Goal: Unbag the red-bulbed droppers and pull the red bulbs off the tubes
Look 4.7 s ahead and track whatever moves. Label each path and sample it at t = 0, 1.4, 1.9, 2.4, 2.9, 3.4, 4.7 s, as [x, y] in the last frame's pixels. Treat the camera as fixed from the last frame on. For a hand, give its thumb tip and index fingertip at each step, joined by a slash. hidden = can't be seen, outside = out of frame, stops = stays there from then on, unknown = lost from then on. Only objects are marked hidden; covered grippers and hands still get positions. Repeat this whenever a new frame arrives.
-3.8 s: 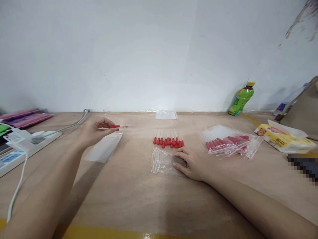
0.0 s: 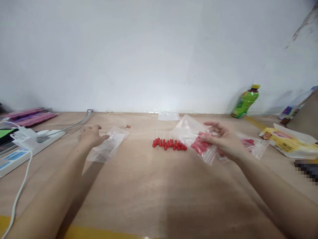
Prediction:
clear zip bag: [195, 138] [153, 173] [152, 173] [152, 175] [153, 175] [156, 180] [167, 172]
left hand: [111, 134]/[103, 130] [169, 161]/[172, 162] [169, 161]/[169, 163] [168, 160]/[167, 164] [168, 160]/[167, 163] [168, 162]/[167, 165] [160, 161]/[157, 156]
right hand: [202, 137]/[204, 125] [169, 163]/[172, 170] [170, 166]/[172, 168] [168, 165]/[170, 167] [166, 162]/[168, 167] [168, 162]/[172, 166] [180, 171]/[175, 165]

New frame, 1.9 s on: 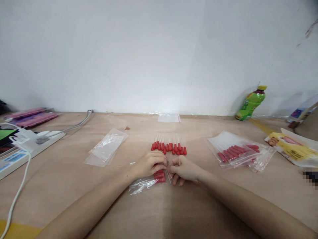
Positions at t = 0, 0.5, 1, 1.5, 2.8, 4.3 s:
clear zip bag: [150, 179] [150, 180] [151, 180] [154, 185] [166, 177] [165, 173]
bunch of red-bulbed droppers: hidden hidden hidden hidden [161, 166] [135, 141]
left hand: [167, 167]/[168, 169] [166, 166]/[165, 169] [167, 166]/[165, 169] [167, 168]/[166, 171] [158, 166]/[155, 161] [137, 140]/[134, 139]
right hand: [168, 172]/[170, 175] [166, 170]/[169, 173] [164, 168]/[166, 173] [167, 168]/[171, 172] [179, 178]/[174, 171] [178, 175]/[173, 168]

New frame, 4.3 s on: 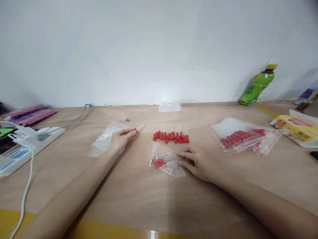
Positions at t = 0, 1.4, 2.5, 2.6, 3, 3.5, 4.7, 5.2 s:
clear zip bag: [168, 161] [174, 161] [173, 160] [172, 161] [172, 160] [173, 161] [109, 137] [108, 138]
bunch of red-bulbed droppers: [135, 131] [152, 134] [152, 134] [152, 134] [152, 134] [152, 134] hidden hidden
bunch of red-bulbed droppers: [162, 163] [167, 160] [144, 131] [146, 133] [146, 134] [146, 134] [146, 134] hidden
clear zip bag: [231, 135] [231, 135] [231, 135] [231, 135] [231, 135] [231, 135] [229, 135] [160, 166]
left hand: [137, 131]/[134, 130] [163, 167]/[170, 158] [144, 134]/[144, 131] [147, 136]/[146, 132] [147, 138]/[143, 130] [161, 176]/[171, 164] [104, 136]/[97, 136] [147, 141]/[147, 139]
right hand: [181, 162]/[175, 156] [185, 156]/[185, 156] [187, 166]/[181, 156] [187, 166]/[181, 156] [187, 165]/[181, 156] [188, 172]/[181, 157] [226, 133]/[226, 137] [169, 174]/[168, 175]

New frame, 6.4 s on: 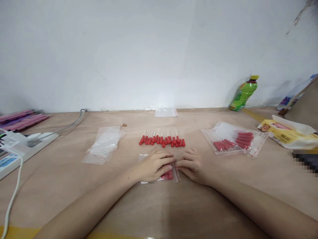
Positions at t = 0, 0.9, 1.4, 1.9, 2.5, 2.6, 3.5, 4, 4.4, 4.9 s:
clear zip bag: [159, 169] [157, 168] [159, 166] [162, 165] stops
bunch of red-bulbed droppers: hidden hidden hidden [164, 160] [166, 162] [166, 163] [182, 163] [185, 165] [193, 155] [189, 121]
left hand: [171, 168]/[179, 160] [171, 163]/[174, 166] [167, 159]/[171, 164] [157, 166]/[160, 152] [160, 172]/[163, 157] stops
right hand: [179, 166]/[177, 169] [177, 166]/[175, 169] [178, 166]/[175, 170] [176, 163]/[174, 165] [172, 174]/[168, 160] [171, 175]/[167, 162] [182, 172]/[176, 166] [190, 175]/[182, 158] [194, 159]/[192, 152] [190, 123]/[189, 120]

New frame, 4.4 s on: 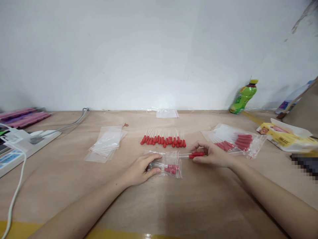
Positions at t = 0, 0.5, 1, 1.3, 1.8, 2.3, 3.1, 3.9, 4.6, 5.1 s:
clear zip bag: [164, 165] [165, 164] [164, 164] [164, 164] [164, 164] [162, 164] [165, 165] [164, 166] [162, 163] [156, 167]
bunch of red-bulbed droppers: [194, 155] [190, 122] [162, 137] [164, 139] [166, 138] [166, 138] hidden hidden hidden hidden
bunch of red-bulbed droppers: [168, 169] [168, 169] [168, 169] [168, 169] [168, 169] [168, 169] [168, 169] [174, 168] [187, 159] [188, 128]
left hand: [160, 170]/[163, 157] [160, 170]/[163, 157] [160, 170]/[163, 157] [160, 170]/[163, 157] [159, 151]/[159, 143] [165, 142]/[166, 136] [164, 163]/[169, 153] [166, 179]/[172, 160] [165, 175]/[167, 156] [165, 172]/[173, 165]
right hand: [194, 159]/[192, 152] [191, 124]/[190, 121] [161, 139]/[160, 138] [162, 141]/[161, 139] [182, 159]/[186, 163] [181, 170]/[180, 168] [178, 171]/[178, 167] [180, 171]/[177, 169] [189, 161]/[188, 157] [186, 129]/[187, 128]

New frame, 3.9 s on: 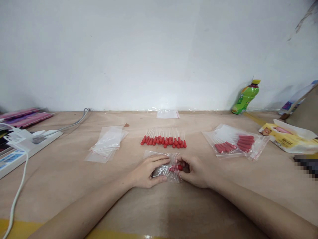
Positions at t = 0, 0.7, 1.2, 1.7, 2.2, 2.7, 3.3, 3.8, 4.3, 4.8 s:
clear zip bag: [164, 167] [162, 164] [156, 168] [153, 170] [153, 176] [139, 168] [104, 146] [102, 148] stops
bunch of red-bulbed droppers: [174, 169] [188, 160] [189, 129] [174, 139] [179, 140] hidden hidden hidden hidden hidden
zip bag of red-bulbed droppers: [222, 143] [222, 143] [222, 143] [222, 143] [222, 143] [222, 143] [222, 142] [207, 154] [184, 174] [171, 162]
left hand: [167, 180]/[172, 161] [166, 176]/[168, 157] [165, 173]/[174, 166] [166, 172]/[174, 163] [158, 156]/[158, 155] [145, 147]/[142, 147] [102, 136]/[96, 131] [134, 134]/[133, 129] [172, 172]/[171, 159] [163, 159]/[156, 146]
right hand: [181, 172]/[178, 170] [190, 162]/[189, 158] [187, 130]/[188, 129] [174, 137]/[169, 138] [174, 164]/[168, 156] [204, 138]/[201, 137] [207, 145]/[216, 145] unknown

